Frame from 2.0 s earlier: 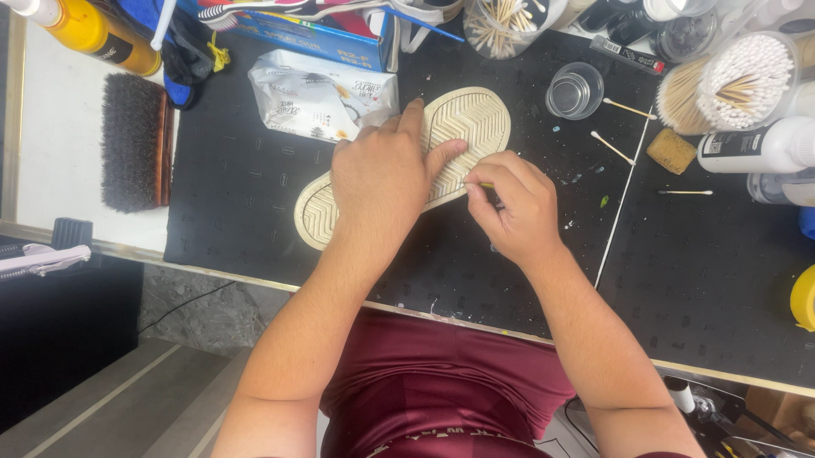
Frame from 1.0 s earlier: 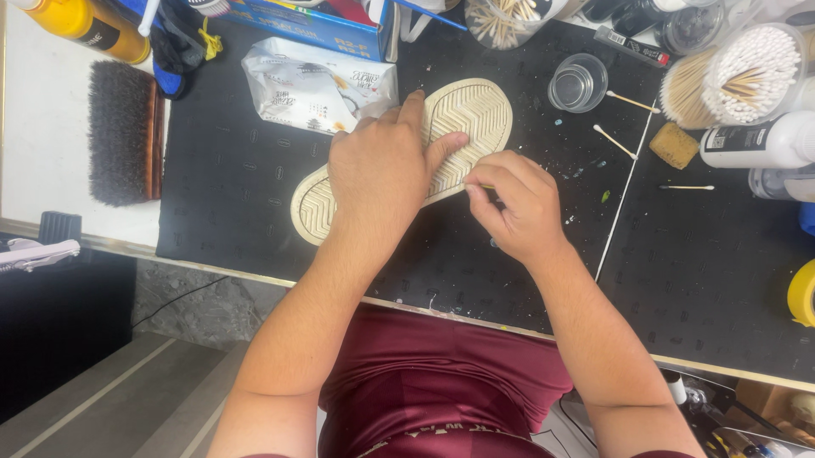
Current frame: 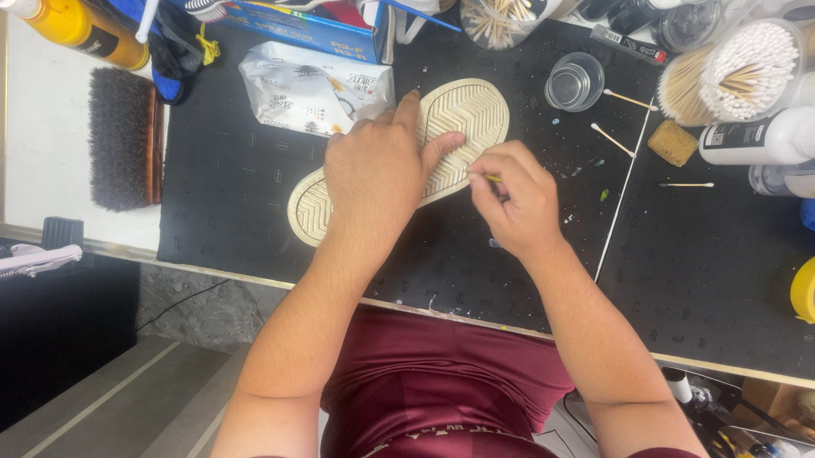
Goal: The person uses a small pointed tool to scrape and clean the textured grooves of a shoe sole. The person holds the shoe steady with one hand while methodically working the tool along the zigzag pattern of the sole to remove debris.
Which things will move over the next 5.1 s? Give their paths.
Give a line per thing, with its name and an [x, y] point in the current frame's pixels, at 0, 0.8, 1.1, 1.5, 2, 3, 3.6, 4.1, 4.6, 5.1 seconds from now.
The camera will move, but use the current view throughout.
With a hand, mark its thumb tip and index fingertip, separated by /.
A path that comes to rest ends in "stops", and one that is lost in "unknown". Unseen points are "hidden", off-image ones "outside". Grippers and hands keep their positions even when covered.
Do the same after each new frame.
left hand: [464, 140]/[404, 96] [464, 140]/[406, 91] [463, 137]/[405, 90] [464, 138]/[407, 92] [463, 137]/[406, 91] [464, 138]/[408, 93] [464, 137]/[407, 90] [465, 141]/[408, 95] [464, 139]/[408, 90] [459, 137]/[414, 71]
right hand: [475, 176]/[475, 169] [472, 181]/[489, 145] [477, 166]/[484, 156] [463, 179]/[476, 176] [468, 173]/[478, 168] [466, 179]/[476, 175] [471, 173]/[481, 171] [469, 178]/[479, 174] [470, 179]/[480, 175] [489, 181]/[495, 172]

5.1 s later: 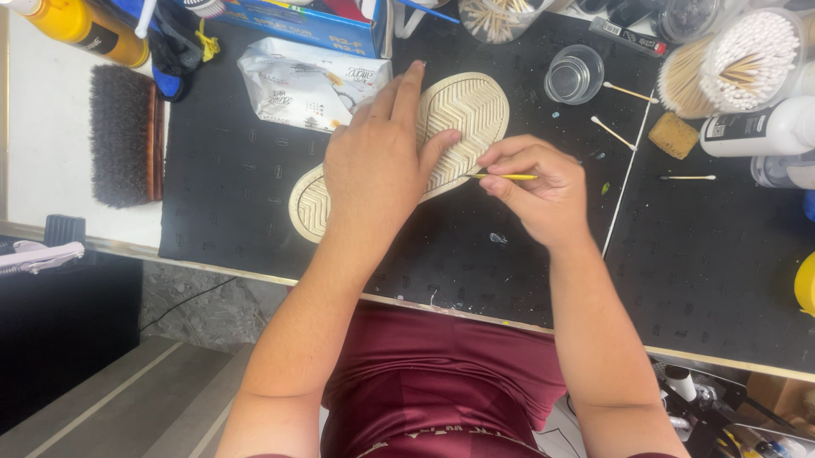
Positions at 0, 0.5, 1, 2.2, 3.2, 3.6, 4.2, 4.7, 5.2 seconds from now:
white sneaker with cream zigzag sole: [399, 158] [399, 166] [399, 166] [396, 148] stops
small yellow pointed tool: [506, 177] [490, 175] [481, 168] hidden hidden hidden hidden hidden hidden
left hand: [457, 134]/[412, 69] [537, 425]/[574, 427] outside [429, 188]/[399, 81] [434, 184]/[401, 72] stops
right hand: [487, 178]/[494, 168] [472, 177]/[475, 161] [466, 171]/[471, 157] [465, 145]/[463, 138] [468, 141]/[462, 135] [464, 136]/[461, 135] [466, 139]/[462, 139] stops

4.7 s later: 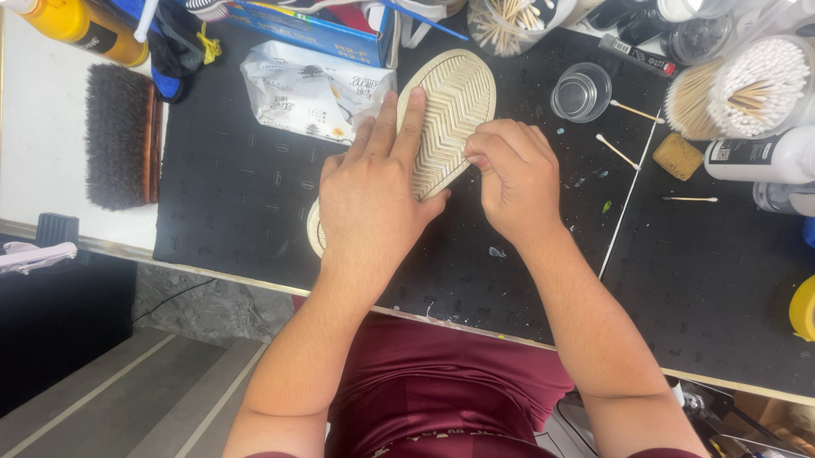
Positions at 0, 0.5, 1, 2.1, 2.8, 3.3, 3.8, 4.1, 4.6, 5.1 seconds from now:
right hand: [475, 154]/[472, 153] [475, 159]/[468, 156] [477, 158]/[469, 156] [474, 158]/[470, 156] [475, 159]/[472, 158] [474, 151]/[476, 152] [474, 165]/[470, 161] [474, 161]/[475, 158] [469, 180]/[470, 158] [467, 173]/[469, 161]

